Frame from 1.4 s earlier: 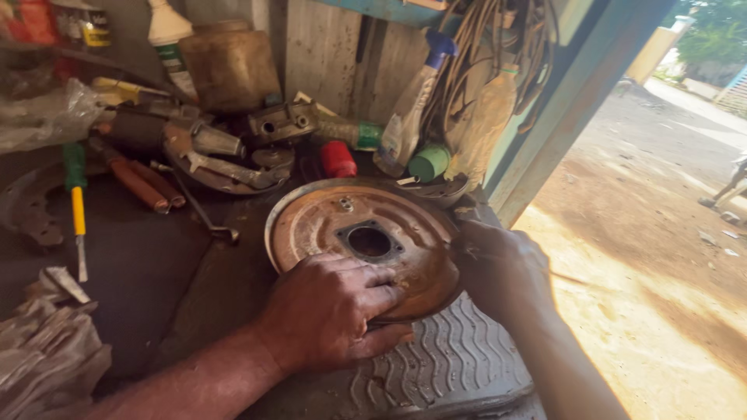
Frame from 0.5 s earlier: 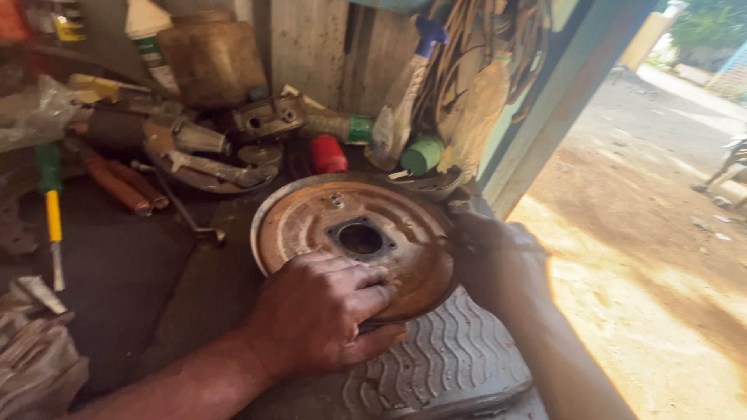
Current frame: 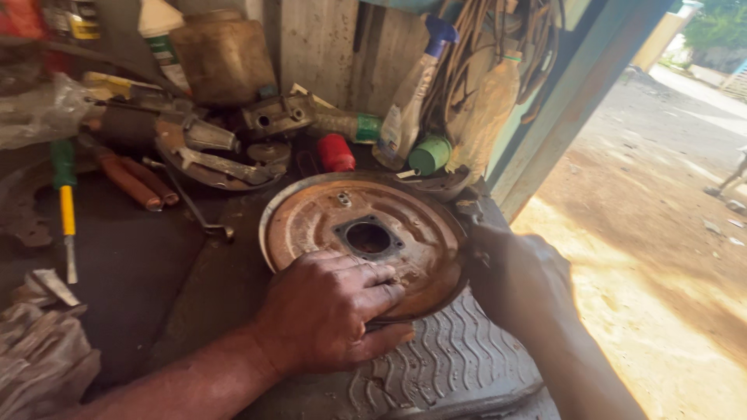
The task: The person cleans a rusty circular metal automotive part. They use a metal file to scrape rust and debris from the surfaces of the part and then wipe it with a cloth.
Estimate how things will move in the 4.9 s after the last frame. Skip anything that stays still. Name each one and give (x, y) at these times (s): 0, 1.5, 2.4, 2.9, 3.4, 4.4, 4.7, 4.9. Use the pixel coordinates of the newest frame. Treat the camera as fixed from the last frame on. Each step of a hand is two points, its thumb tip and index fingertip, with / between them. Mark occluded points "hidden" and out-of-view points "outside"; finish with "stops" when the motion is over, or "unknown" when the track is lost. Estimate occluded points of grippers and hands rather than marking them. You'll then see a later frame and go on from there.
long flat metal file blade: hidden (400, 357) hidden hidden hidden (614, 225) (599, 214) (588, 193)
left hand: (402, 341)/(389, 301) (402, 335)/(388, 297) (402, 341)/(380, 304) (401, 338)/(384, 299) (403, 335)/(384, 297) (397, 340)/(382, 295) (395, 339)/(382, 297) (395, 337)/(372, 298)
right hand: (469, 258)/(469, 254) (448, 279)/(445, 269) (462, 273)/(440, 265) (452, 258)/(444, 251) (457, 240)/(440, 230) (490, 258)/(480, 229) (454, 229)/(449, 222) (444, 226)/(444, 223)

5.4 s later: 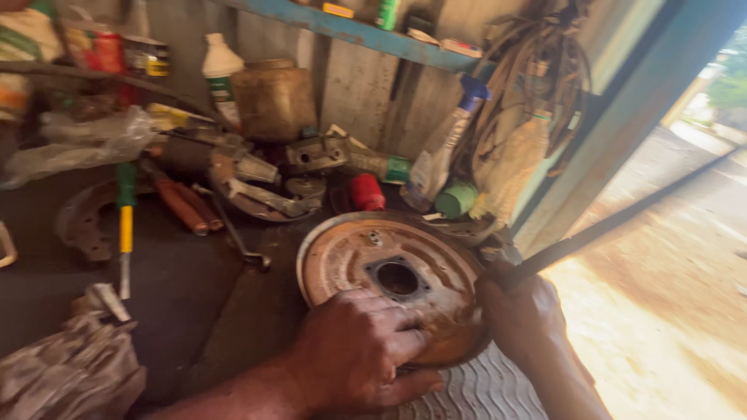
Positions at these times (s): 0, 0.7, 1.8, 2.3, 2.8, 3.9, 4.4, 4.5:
long flat metal file blade: (607, 224) (620, 265) (611, 305) (605, 299) (613, 278) (620, 299) (628, 275) (611, 273)
left hand: (433, 389)/(407, 351) (433, 394)/(404, 356) (435, 397)/(409, 356) (437, 397)/(412, 354) (436, 394)/(410, 354) (437, 396)/(406, 362) (441, 404)/(415, 363) (432, 398)/(398, 363)
right hand: (486, 281)/(486, 282) (473, 286)/(469, 283) (467, 306)/(468, 300) (456, 303)/(449, 294) (455, 303)/(458, 300) (466, 305)/(460, 298) (465, 292)/(463, 283) (460, 301)/(456, 293)

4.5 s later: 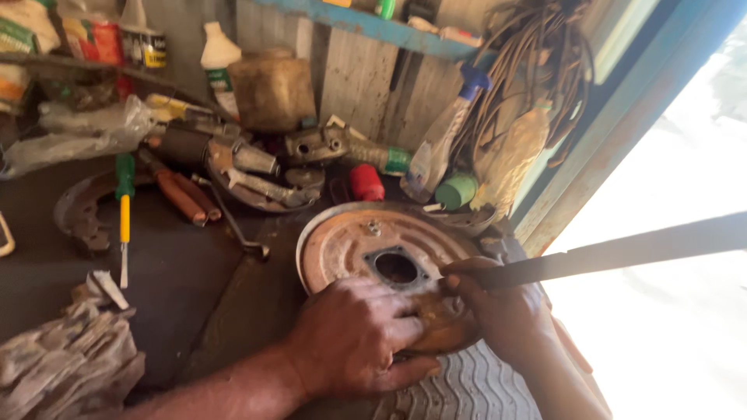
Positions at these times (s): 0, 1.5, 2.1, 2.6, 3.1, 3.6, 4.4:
long flat metal file blade: (607, 254) (607, 264) (612, 252) (625, 246) (648, 294) (652, 334) (643, 308)
left hand: (429, 374)/(396, 342) (428, 375)/(404, 342) (428, 376)/(403, 343) (431, 376)/(412, 336) (432, 382)/(404, 335) (364, 236)/(347, 218) (443, 380)/(429, 306)
right hand: (458, 284)/(454, 276) (453, 287)/(453, 282) (465, 296)/(462, 284) (478, 285)/(476, 281) (536, 266)/(524, 270) (503, 266)/(505, 261) (501, 270)/(495, 264)

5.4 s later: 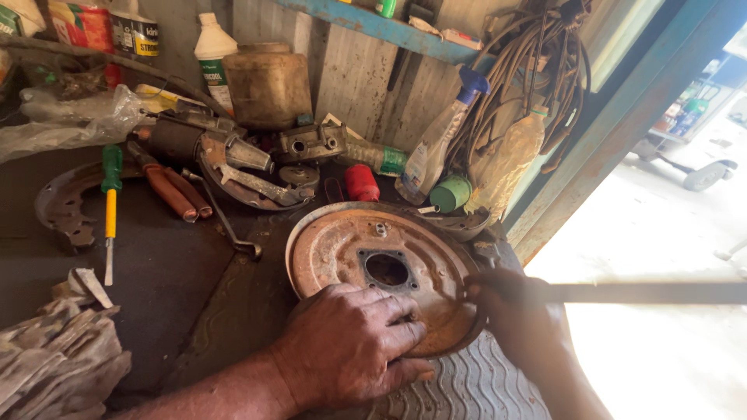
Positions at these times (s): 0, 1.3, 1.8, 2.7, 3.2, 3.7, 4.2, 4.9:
long flat metal file blade: (619, 293) (609, 297) (606, 314) (606, 278) (625, 302) (560, 322) (603, 288) (613, 306)
right hand: (478, 286)/(469, 283) (473, 292)/(463, 280) (491, 289)/(483, 279) (458, 328)/(457, 315) (496, 303)/(488, 293) (503, 308)/(486, 294) (495, 293)/(496, 287) (480, 283)/(479, 273)

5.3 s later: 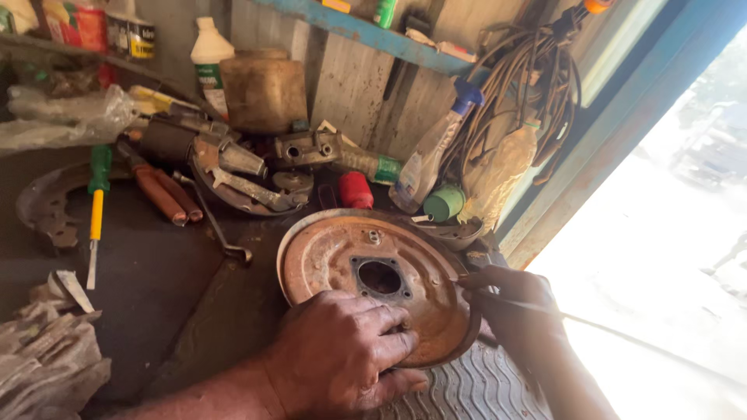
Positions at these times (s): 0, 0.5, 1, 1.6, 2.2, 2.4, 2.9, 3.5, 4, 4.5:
long flat metal file blade: (595, 325) (609, 318) (585, 307) (589, 301) (624, 304) (620, 306) (617, 315) (621, 309) (603, 295) (612, 326)
left hand: (420, 390)/(406, 339) (422, 387)/(408, 339) (420, 384)/(407, 339) (420, 384)/(407, 338) (418, 385)/(405, 337) (418, 384)/(408, 335) (416, 380)/(407, 331) (413, 380)/(405, 333) (416, 379)/(406, 330) (407, 295)/(384, 233)
right hand: (475, 297)/(468, 285) (476, 296)/(467, 285) (479, 306)/(478, 291) (468, 292)/(464, 276) (485, 275)/(477, 262) (485, 278)/(479, 261) (491, 274)/(484, 265) (489, 277)/(482, 269) (481, 281)/(476, 275) (483, 273)/(477, 262)

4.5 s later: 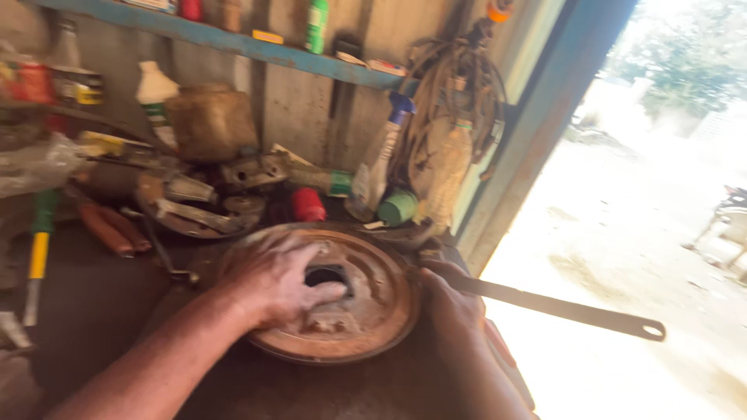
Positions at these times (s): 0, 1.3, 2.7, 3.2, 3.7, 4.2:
long flat metal file blade: (543, 304) (526, 270) (557, 294) (558, 270) (558, 270) (535, 261)
left hand: (345, 299)/(325, 244) (343, 295)/(312, 307) (351, 314)/(334, 303) (348, 314)/(332, 303) (347, 314)/(328, 308) (346, 316)/(327, 308)

